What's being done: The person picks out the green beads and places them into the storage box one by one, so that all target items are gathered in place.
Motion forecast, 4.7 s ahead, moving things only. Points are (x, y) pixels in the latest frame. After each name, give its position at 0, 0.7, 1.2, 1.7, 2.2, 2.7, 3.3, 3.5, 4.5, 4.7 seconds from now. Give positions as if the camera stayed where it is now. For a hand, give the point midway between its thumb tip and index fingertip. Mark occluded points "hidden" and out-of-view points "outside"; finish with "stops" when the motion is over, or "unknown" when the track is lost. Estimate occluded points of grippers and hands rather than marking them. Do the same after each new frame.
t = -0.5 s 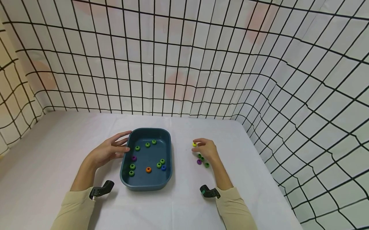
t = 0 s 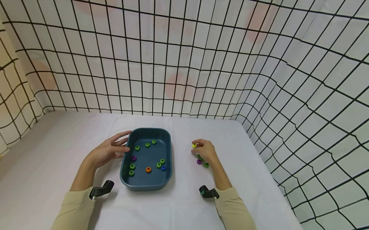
yellow bead: (194, 146) (194, 147) (187, 144) (180, 144) (173, 148) (170, 150) (167, 151) (167, 151) (161, 159) (161, 159)
right hand: (195, 147) (195, 148) (188, 145) (181, 144) (174, 148) (170, 151) (168, 151) (168, 151) (174, 148) (176, 146)

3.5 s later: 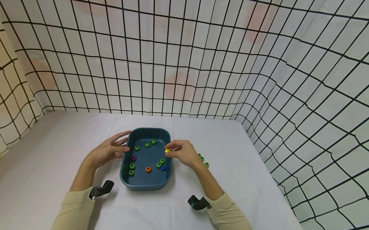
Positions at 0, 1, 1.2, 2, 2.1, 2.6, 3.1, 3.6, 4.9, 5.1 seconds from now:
yellow bead: (167, 151) (161, 159) stops
green bead: (199, 156) (199, 156) (199, 156) (199, 156) (199, 156) (199, 156) hidden hidden (193, 148) (189, 147)
right hand: (168, 151) (174, 147) (176, 146) (183, 145) (185, 145) (195, 150) (197, 152) (198, 153) (196, 149) (191, 147)

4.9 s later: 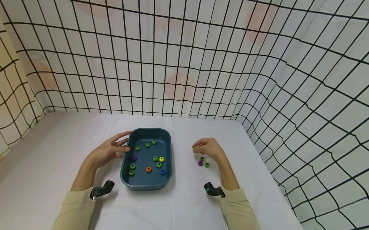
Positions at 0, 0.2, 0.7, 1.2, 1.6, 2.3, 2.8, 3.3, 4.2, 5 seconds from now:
green bead: (194, 148) (189, 148) (179, 148) (171, 152) (168, 154) (162, 168) stops
right hand: (196, 149) (191, 147) (181, 147) (173, 153) (170, 155) (172, 154) (184, 150) (197, 153) (203, 159) (204, 157)

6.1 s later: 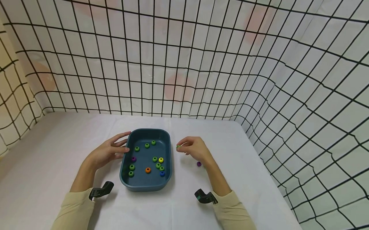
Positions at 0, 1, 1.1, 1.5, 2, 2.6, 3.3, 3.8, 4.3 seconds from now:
green bead: (178, 147) (164, 152) (164, 152) (161, 164) stops
right hand: (180, 147) (166, 153) (166, 154) (167, 153) (178, 147) (193, 153) (194, 163) stops

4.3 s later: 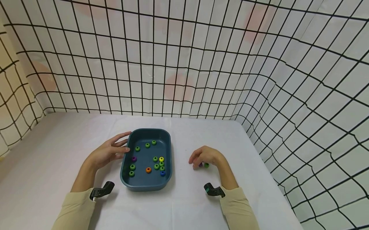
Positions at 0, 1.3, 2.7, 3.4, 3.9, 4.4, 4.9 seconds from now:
purple bead: (201, 165) (196, 161) (171, 146) (166, 149) (159, 145) stops
right hand: (195, 164) (198, 161) (173, 148) (167, 147) (174, 141) (186, 141) (196, 150)

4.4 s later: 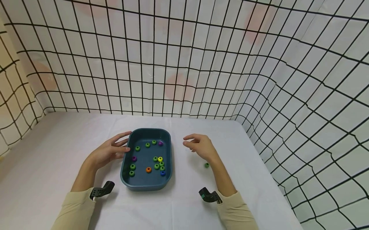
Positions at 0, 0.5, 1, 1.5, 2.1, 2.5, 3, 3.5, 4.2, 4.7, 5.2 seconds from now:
green bead: (206, 165) (206, 165) (206, 165) (206, 165) (209, 165) (211, 165) (209, 164) (200, 164) (186, 154) (177, 150) (170, 149)
right hand: (186, 141) (197, 150) (204, 158) (208, 161) (211, 164) (212, 165) (211, 165) (203, 165) (188, 155) (179, 150) (171, 149)

